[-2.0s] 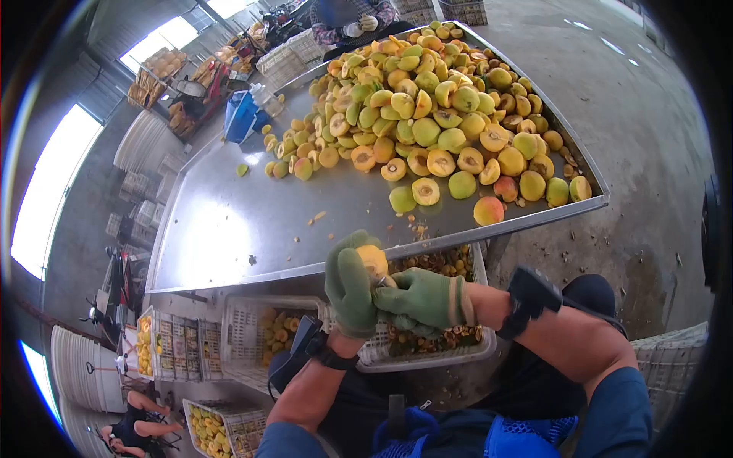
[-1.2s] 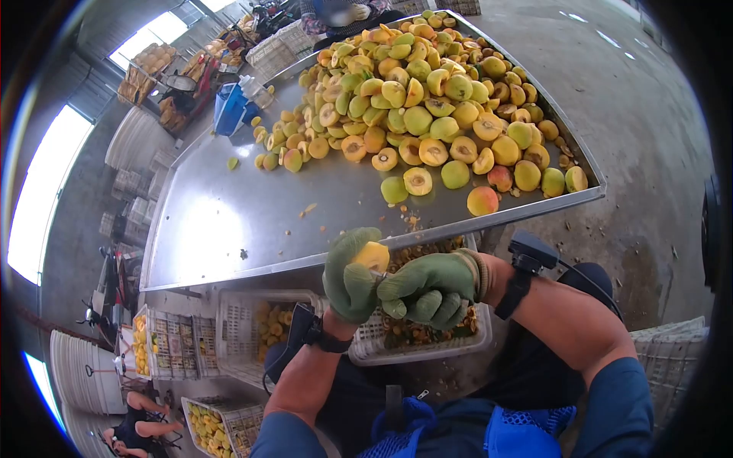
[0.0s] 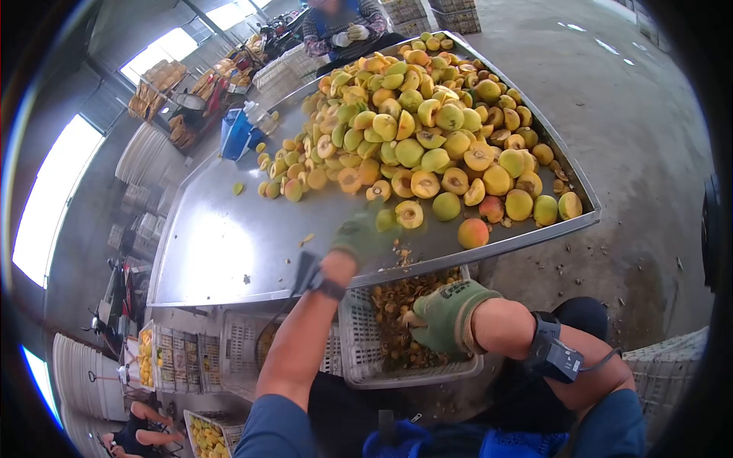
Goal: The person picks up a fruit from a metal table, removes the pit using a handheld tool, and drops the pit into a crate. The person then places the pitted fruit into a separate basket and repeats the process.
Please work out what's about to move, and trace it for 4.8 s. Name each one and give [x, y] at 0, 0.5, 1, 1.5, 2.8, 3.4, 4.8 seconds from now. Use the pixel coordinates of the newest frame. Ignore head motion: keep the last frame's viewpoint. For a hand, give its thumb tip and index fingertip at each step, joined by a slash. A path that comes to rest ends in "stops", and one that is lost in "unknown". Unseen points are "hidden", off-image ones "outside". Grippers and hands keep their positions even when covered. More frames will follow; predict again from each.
metal pitting tool: [410, 319] [392, 277] [374, 287] [368, 298] [356, 308] [392, 335] [374, 270]
yellow-green peach half: [386, 220] [348, 257] [356, 279] [352, 285] [343, 299] [311, 308] hidden
yellow peach half: [378, 191] [378, 191] [378, 191] [378, 191] [378, 191] [378, 191] [352, 267]
left hand: [394, 229]/[376, 204] [357, 260]/[364, 243] [366, 289]/[365, 261] [339, 274]/[360, 265] [335, 283]/[363, 274] [299, 288]/[330, 277] [349, 268]/[354, 247]
right hand: [411, 336]/[424, 324] [387, 289]/[404, 282] [374, 300]/[385, 290] [365, 313]/[376, 310] [353, 323]/[375, 344] [383, 356]/[405, 353] [369, 286]/[382, 284]

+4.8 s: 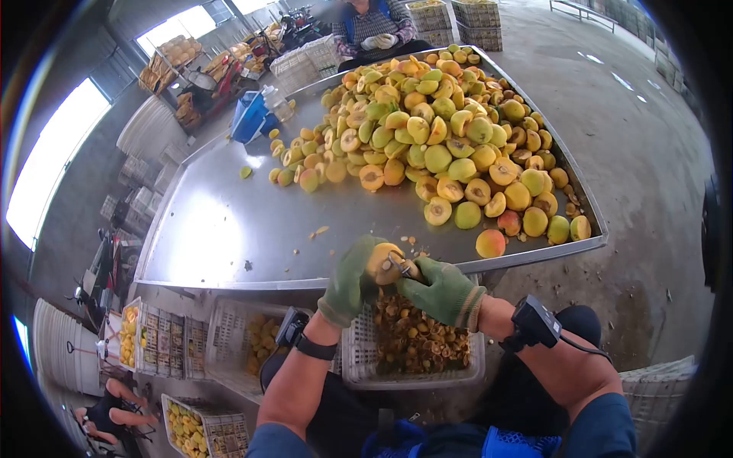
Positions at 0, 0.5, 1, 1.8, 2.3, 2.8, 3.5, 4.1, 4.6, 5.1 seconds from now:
metal pitting tool: [405, 268] [391, 281] [394, 289] [395, 296] [397, 298] [398, 300] [395, 305] [384, 340] [430, 363] [481, 264]
yellow peach half: [384, 262] [379, 275] [385, 279] [384, 280] [391, 282] [391, 283] [386, 289] [349, 284] hidden hidden
left hand: [382, 263]/[388, 243] [362, 257]/[381, 251] [368, 264]/[382, 257] [368, 270]/[378, 261] [376, 268]/[387, 260] [376, 265]/[388, 261] [373, 281]/[384, 265] [318, 265]/[351, 255] [266, 311]/[255, 309] [449, 214]/[425, 210]
right hand: [401, 284]/[410, 283] [391, 298]/[402, 288] [393, 305]/[401, 297] [385, 315]/[390, 317] [396, 314]/[402, 312] [395, 313]/[399, 309] [394, 326]/[404, 340] [390, 351]/[405, 382] [437, 381]/[433, 365] [481, 270]/[487, 271]

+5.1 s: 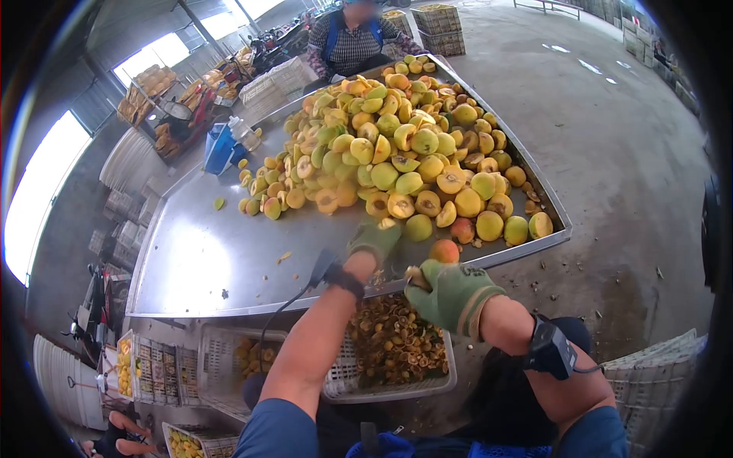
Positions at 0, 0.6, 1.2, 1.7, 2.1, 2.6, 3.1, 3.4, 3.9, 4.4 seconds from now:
metal pitting tool: [416, 278] [358, 292] [346, 307] [346, 313] [348, 312] [339, 318] [355, 331] [364, 337] [376, 346] hidden
yellow peach half: [387, 226] [339, 288] [333, 294] [330, 297] [331, 304] [327, 303] hidden hidden hidden hidden
left hand: [399, 229]/[377, 227] [326, 279]/[345, 268] [317, 280]/[336, 275] [313, 286]/[327, 277] [318, 281]/[343, 285] [310, 293]/[329, 286] [348, 308]/[357, 300] [330, 310]/[344, 308] [242, 318]/[240, 322] [429, 235]/[421, 213]
right hand: [413, 285]/[426, 284] [352, 308]/[359, 300] [345, 324]/[350, 312] [336, 329]/[336, 329] [347, 325]/[343, 324] [332, 340]/[340, 351] [370, 349]/[358, 353] [352, 347]/[361, 359] [361, 359]/[390, 355] [415, 367]/[408, 361]

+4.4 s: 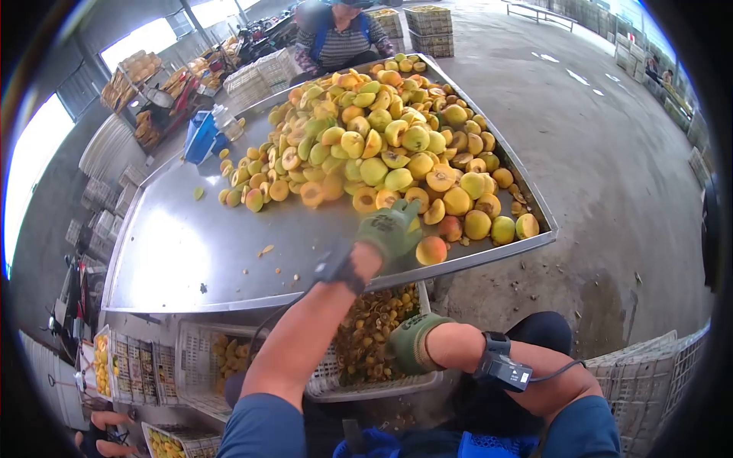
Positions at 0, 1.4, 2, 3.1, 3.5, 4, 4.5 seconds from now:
metal pitting tool: hidden [335, 294] [330, 310] [329, 327] [357, 300] [391, 266] [421, 234]
green peach half: [410, 223] [334, 284] [329, 294] [325, 305] [272, 306] hidden hidden
red-blushed peach half: [431, 251] [431, 251] [431, 251] [431, 251] [431, 251] [431, 251] [358, 247]
left hand: [421, 232]/[413, 209] [308, 275]/[323, 267] [307, 298]/[317, 276] [316, 311]/[308, 277] [243, 293]/[270, 287] [390, 252]/[385, 235] [374, 262]/[371, 231]
right hand: [407, 364]/[398, 358] [334, 309]/[346, 300] [329, 333]/[339, 345] [337, 344]/[348, 362] [346, 373]/[377, 372] [417, 346]/[415, 338] [409, 252]/[424, 252]

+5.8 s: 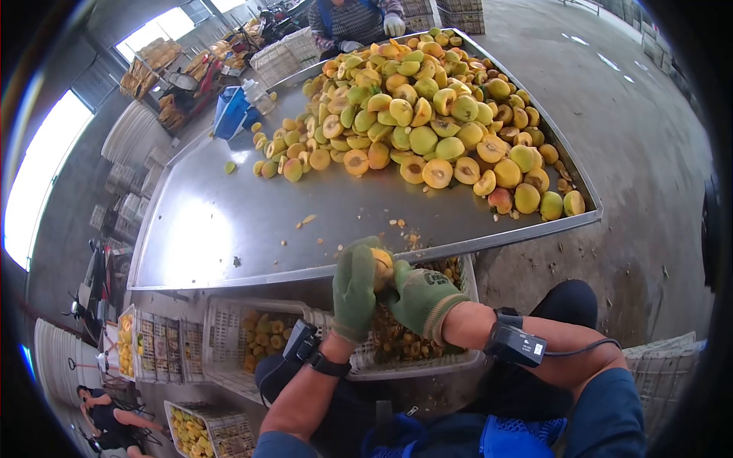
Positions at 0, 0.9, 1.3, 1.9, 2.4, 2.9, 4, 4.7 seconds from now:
metal pitting tool: [389, 278] [392, 318] [430, 333] [452, 280] [405, 239] [383, 269] [394, 286] [389, 288]
red-blushed peach half: [380, 267] [359, 287] hidden hidden hidden hidden hidden hidden
yellow peach half: [412, 171] [412, 171] [412, 171] [413, 176] [371, 246] [369, 268] [385, 275] [372, 278]
left hand: [360, 253]/[372, 244] [327, 263]/[360, 250] [269, 320]/[264, 317] [415, 163]/[405, 169] [334, 235]/[364, 222] [345, 251]/[369, 244] [368, 266]/[375, 250] [374, 271]/[374, 252]
right hand: [386, 295]/[396, 282] [399, 339]/[408, 363] [431, 352]/[437, 342] [450, 294]/[459, 285] [385, 248]/[389, 261] [382, 283]/[394, 273] [388, 308]/[394, 308] [383, 310]/[384, 312]

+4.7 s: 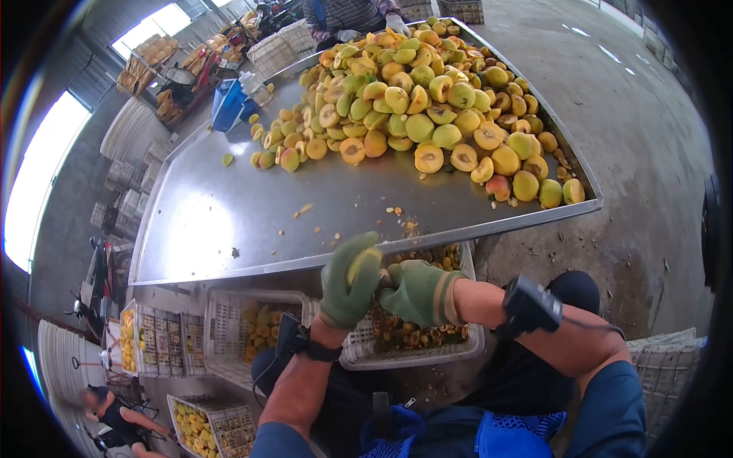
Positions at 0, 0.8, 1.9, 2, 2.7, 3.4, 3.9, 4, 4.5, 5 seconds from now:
metal pitting tool: [385, 276] [387, 279] [378, 276] [377, 278] [378, 300] [422, 314] [457, 286] [457, 279] [394, 246] [382, 253]
yellow peach half: [365, 264] [372, 263] [372, 259] [371, 260] [376, 288] hidden hidden hidden hidden hidden
yellow peach half: [428, 158] [428, 158] [428, 158] [428, 158] [428, 158] [428, 158] [430, 156] [425, 172] [382, 236] [367, 245]
left hand: [368, 258]/[369, 239] [370, 245]/[384, 243] [353, 258]/[368, 238] [352, 260]/[368, 238] [344, 282]/[374, 254] [265, 267]/[249, 257] [446, 159]/[430, 157] [438, 167]/[430, 173] [377, 237]/[378, 217] [340, 232]/[364, 222]
right hand: [378, 298]/[380, 300] [384, 299]/[385, 300] [381, 299]/[393, 313] [381, 301]/[391, 316] [386, 323]/[392, 342] [425, 324]/[431, 317] [462, 301]/[462, 286] [459, 292]/[459, 279] [387, 262]/[393, 249] [382, 267]/[394, 260]

